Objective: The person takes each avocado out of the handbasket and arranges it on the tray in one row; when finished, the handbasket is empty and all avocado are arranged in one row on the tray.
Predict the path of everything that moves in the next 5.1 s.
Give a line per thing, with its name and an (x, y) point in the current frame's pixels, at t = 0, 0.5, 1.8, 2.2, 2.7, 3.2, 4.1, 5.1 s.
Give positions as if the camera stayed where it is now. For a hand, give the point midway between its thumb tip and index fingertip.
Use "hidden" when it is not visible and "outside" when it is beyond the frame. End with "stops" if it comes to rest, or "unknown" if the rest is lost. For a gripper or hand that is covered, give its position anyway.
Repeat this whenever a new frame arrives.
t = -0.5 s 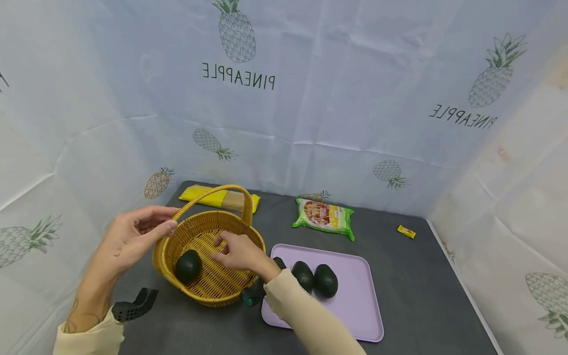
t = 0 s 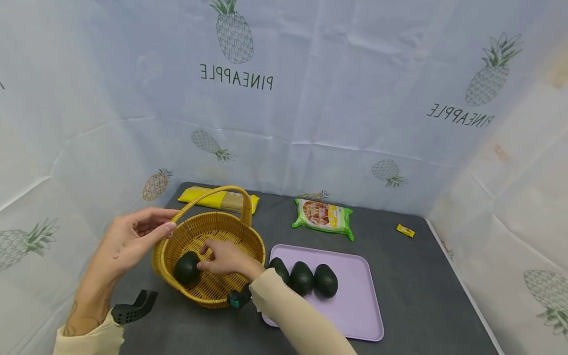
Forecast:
dark green avocado: (187, 268) (186, 269) (185, 270) (192, 271) (204, 262) (225, 252) (269, 247) (334, 259)
right hand: (196, 265) (183, 267) (177, 270) (178, 272) (192, 261) (216, 249) (266, 241) (335, 254)

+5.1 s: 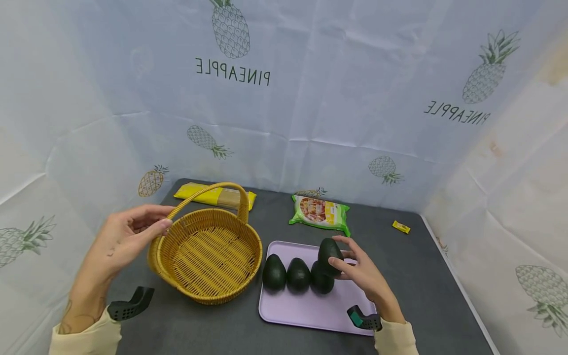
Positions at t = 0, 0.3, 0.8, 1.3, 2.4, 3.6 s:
dark green avocado: (331, 256) (343, 267) (347, 277) stops
right hand: (331, 251) (344, 260) (348, 271) (344, 274) (347, 277) (359, 276)

